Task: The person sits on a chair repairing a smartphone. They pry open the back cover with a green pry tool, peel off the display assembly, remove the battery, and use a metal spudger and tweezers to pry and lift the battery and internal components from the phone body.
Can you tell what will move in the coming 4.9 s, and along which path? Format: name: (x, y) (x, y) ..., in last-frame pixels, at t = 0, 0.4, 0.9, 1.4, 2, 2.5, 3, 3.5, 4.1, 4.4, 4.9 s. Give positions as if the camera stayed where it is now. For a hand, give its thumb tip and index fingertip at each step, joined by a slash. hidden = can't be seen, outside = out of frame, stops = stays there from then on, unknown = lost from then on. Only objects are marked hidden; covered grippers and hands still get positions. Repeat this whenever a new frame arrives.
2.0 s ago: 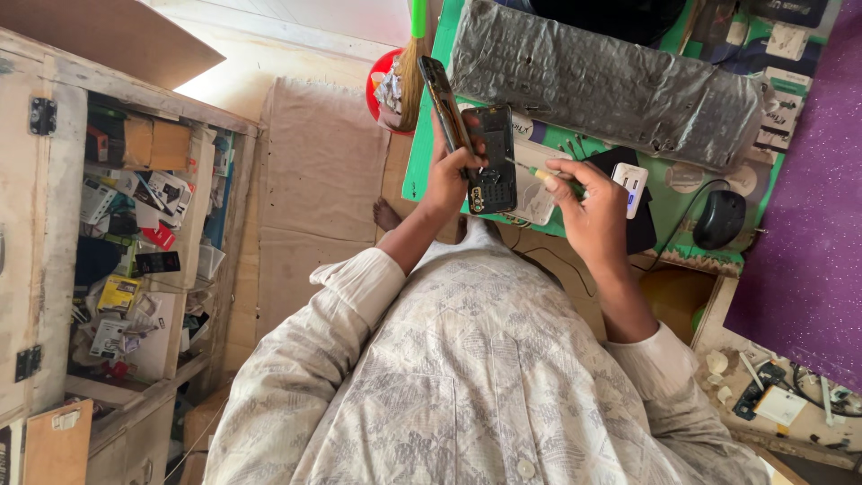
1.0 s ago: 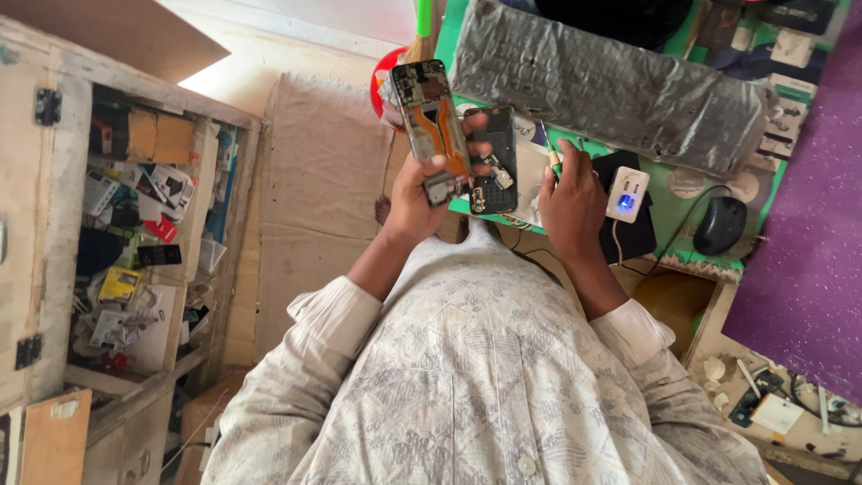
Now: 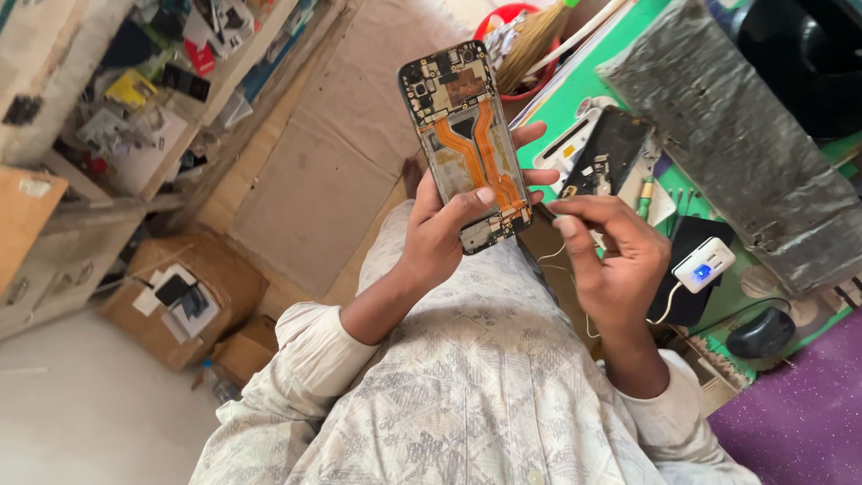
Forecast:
opened smartphone with orange flex cables: (466, 147) (381, 203) (164, 311) (80, 368) (108, 387) (140, 378) (139, 385) (127, 409) (165, 408) (164, 412) (157, 401)
left hand: (484, 192)/(503, 119) (413, 260)/(426, 193) (174, 365)/(152, 340) (73, 426)/(17, 395) (102, 455)/(40, 424) (127, 463)/(122, 382) (128, 474)/(141, 387) outside/(139, 414) outside/(140, 436) outside/(131, 443) outside/(126, 441)
right hand: (566, 217)/(566, 206) (468, 261)/(470, 248) (252, 333)/(237, 330) (166, 385)/(148, 385) (196, 398)/(194, 388) (264, 401)/(266, 387) (266, 416)/(274, 389) (263, 468)/(256, 412) (271, 446)/(265, 417) (265, 445)/(263, 417) (281, 445)/(286, 403)

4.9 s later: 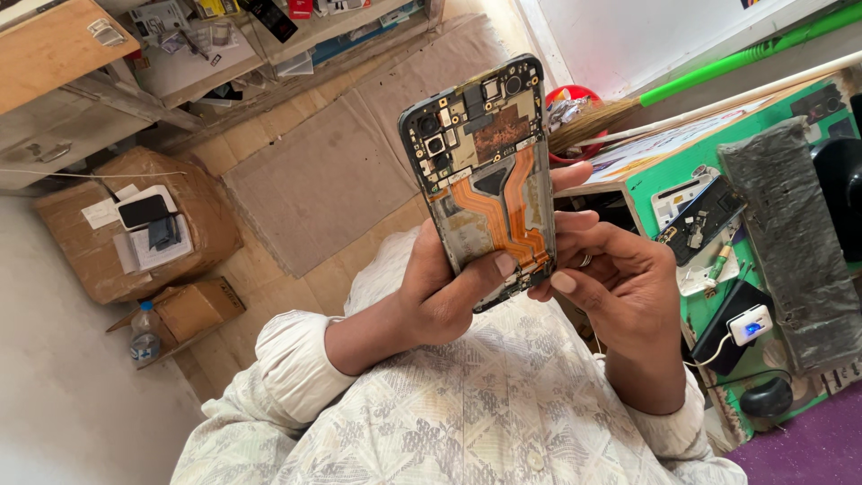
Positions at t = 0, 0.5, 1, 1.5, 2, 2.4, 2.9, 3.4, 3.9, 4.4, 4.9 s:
opened smartphone with orange flex cables: (483, 182) (491, 192) (500, 194) (496, 172) (498, 168) (490, 179) (481, 179) (479, 182) (481, 193) (480, 213) (464, 212)
left hand: (509, 249)/(543, 177) (519, 256)/(548, 178) (513, 255)/(562, 207) (509, 230)/(557, 154) (509, 225)/(554, 146) (504, 197)/(525, 138) (502, 180)/(511, 140) (496, 176)/(504, 139) (490, 178)/(507, 146) (498, 196)/(508, 172) (476, 187)/(484, 166)
right hand: (561, 274)/(551, 247) (562, 276)/(558, 250) (557, 277)/(545, 251) (560, 257)/(542, 238) (557, 252)/(543, 236) (548, 252)/(544, 240) (537, 249)/(525, 231) (567, 232)/(522, 230) (551, 247)/(515, 248) (510, 263)/(497, 264) (494, 261)/(492, 259)

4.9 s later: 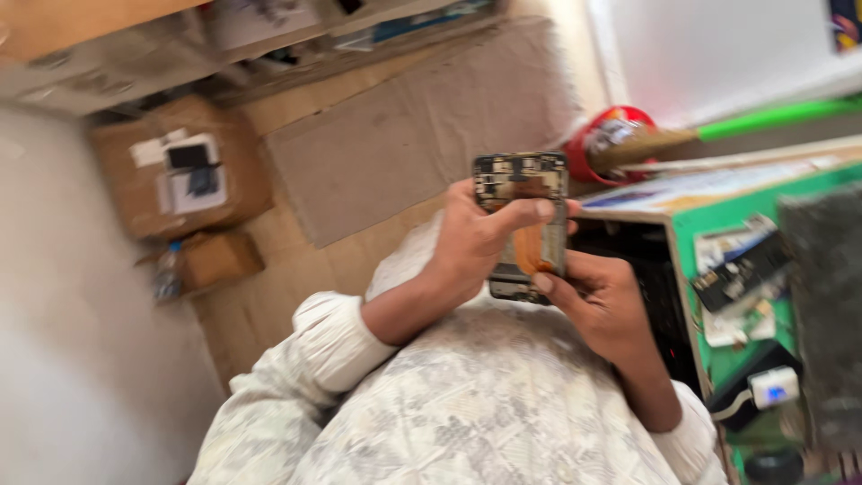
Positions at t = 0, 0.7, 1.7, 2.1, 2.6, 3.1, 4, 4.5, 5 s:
opened smartphone with orange flex cables: (521, 226) (399, 251) (234, 218) (309, 193) (403, 231) (564, 308) (604, 314) (504, 284) (413, 226)
left hand: (545, 207)/(555, 187) (344, 263)/(391, 196) (196, 217)/(255, 153) (231, 198)/(257, 142) (316, 224)/(357, 164) (496, 299)/(536, 239) (554, 274)/(590, 230) (458, 226)/(504, 208) (348, 189)/(408, 164)
right hand: (539, 279)/(536, 276) (475, 269)/(466, 280) (120, 362)/(125, 307) (367, 241)/(379, 220) (460, 292)/(452, 260) (605, 375)/(586, 328) (656, 395)/(625, 368) (538, 350)/(536, 337) (465, 264)/(442, 240)

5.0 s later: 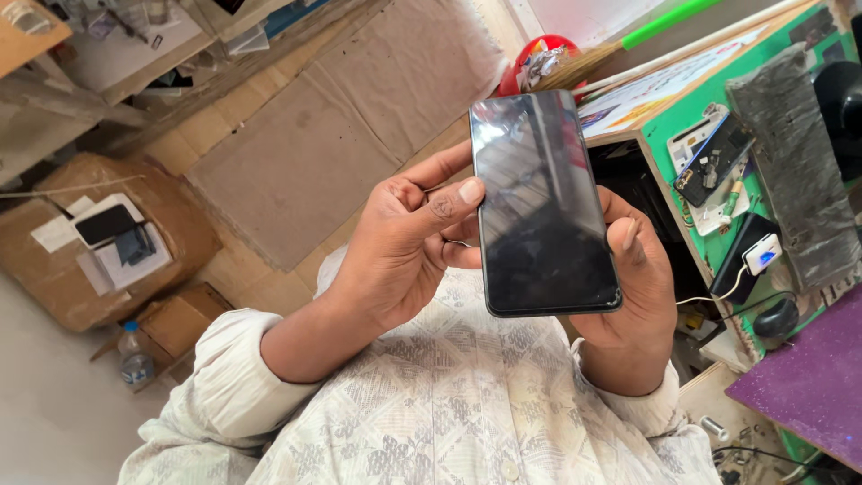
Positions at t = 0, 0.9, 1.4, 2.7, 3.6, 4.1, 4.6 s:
opened smartphone with orange flex cables: (543, 205) (562, 185) (567, 181) (587, 204) (619, 259) (649, 254) (641, 269)
left hand: (473, 186)/(495, 139) (503, 217)/(500, 137) (547, 281)/(523, 180) (538, 245)/(541, 209) (584, 321)/(561, 302) (601, 361)/(565, 344) (591, 329)/(561, 312)
right hand: (637, 226)/(565, 211) (644, 203)/(594, 204) (644, 196)/(592, 200) (644, 231)/(616, 221) (648, 286)/(606, 261) (658, 300)/(621, 273) (658, 305)/(633, 266)

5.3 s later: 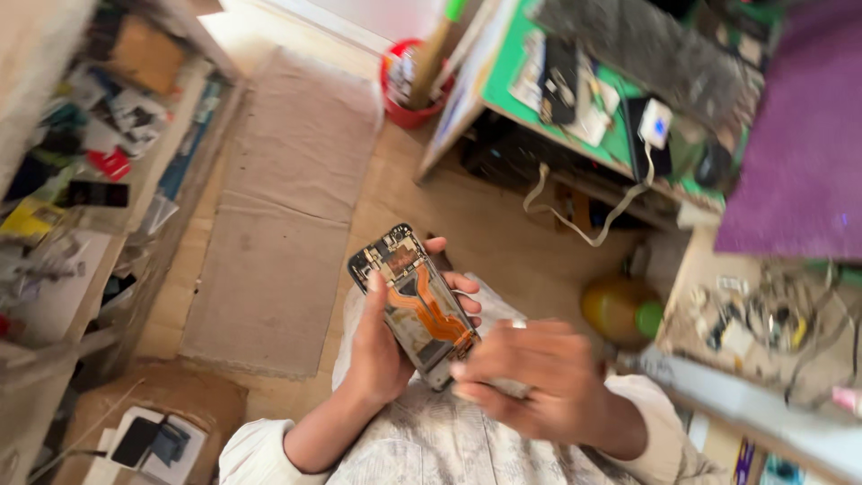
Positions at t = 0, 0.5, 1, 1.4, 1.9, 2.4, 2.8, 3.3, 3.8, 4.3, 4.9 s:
opened smartphone with orange flex cables: (415, 304) (538, 307) (685, 267) (719, 257) (712, 322) (738, 347) (783, 395) (818, 413) (843, 427) (854, 438) outside
white phone battery with yellow edges: (737, 339) (737, 339) (737, 339) (737, 339) (737, 339) (737, 339) (742, 350) (798, 350) (796, 378) outside (821, 401)
left hand: (367, 268)/(440, 241) (498, 285)/(558, 246) (660, 233)/(687, 219) (718, 216)/(727, 234) (725, 288)/(730, 317) (743, 307)/(752, 325) (776, 360)/(789, 365) (812, 383)/(821, 379) (836, 392)/(845, 392) (851, 405)/(854, 403) (842, 398)/outside

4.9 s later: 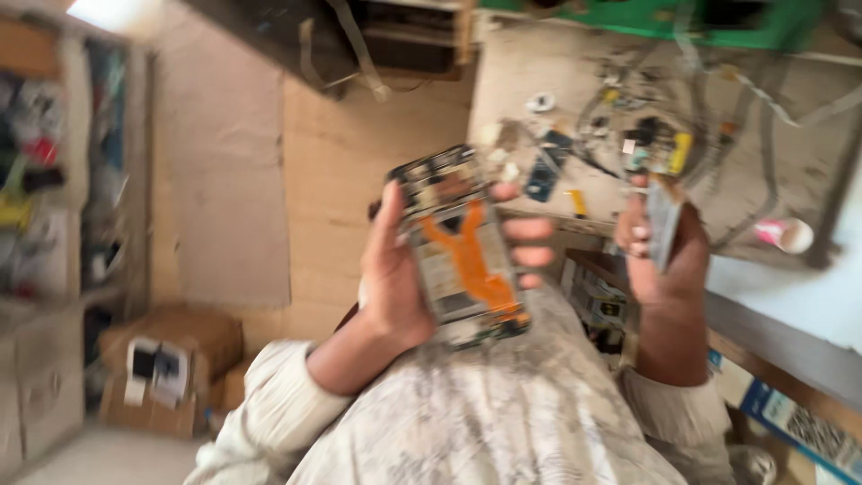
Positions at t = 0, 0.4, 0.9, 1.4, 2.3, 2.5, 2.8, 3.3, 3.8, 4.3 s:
opened smartphone with orange flex cables: (458, 248) (451, 231) (454, 239) (390, 235) (414, 236) (426, 234) (435, 242) (416, 250) (427, 236) (457, 242)
white phone battery with yellow edges: (663, 222) (674, 210) (510, 263) (450, 254) (468, 258) (473, 258) (474, 267) (468, 270) (453, 252) (474, 261)
left hand: (386, 180)/(509, 190) (358, 199)/(488, 159) (342, 227)/(483, 161) (283, 239)/(436, 159) (317, 254)/(463, 164) (336, 261)/(479, 168) (356, 260)/(485, 173) (328, 281)/(478, 182) (330, 200)/(461, 161) (357, 200)/(485, 196)
right hand: (684, 195)/(637, 185) (680, 205)/(660, 162) (472, 302)/(518, 212) (411, 272)/(439, 197) (418, 286)/(455, 202) (430, 291)/(465, 204) (433, 299)/(469, 211) (423, 305)/(461, 215) (448, 278)/(478, 194) (466, 294)/(477, 212)

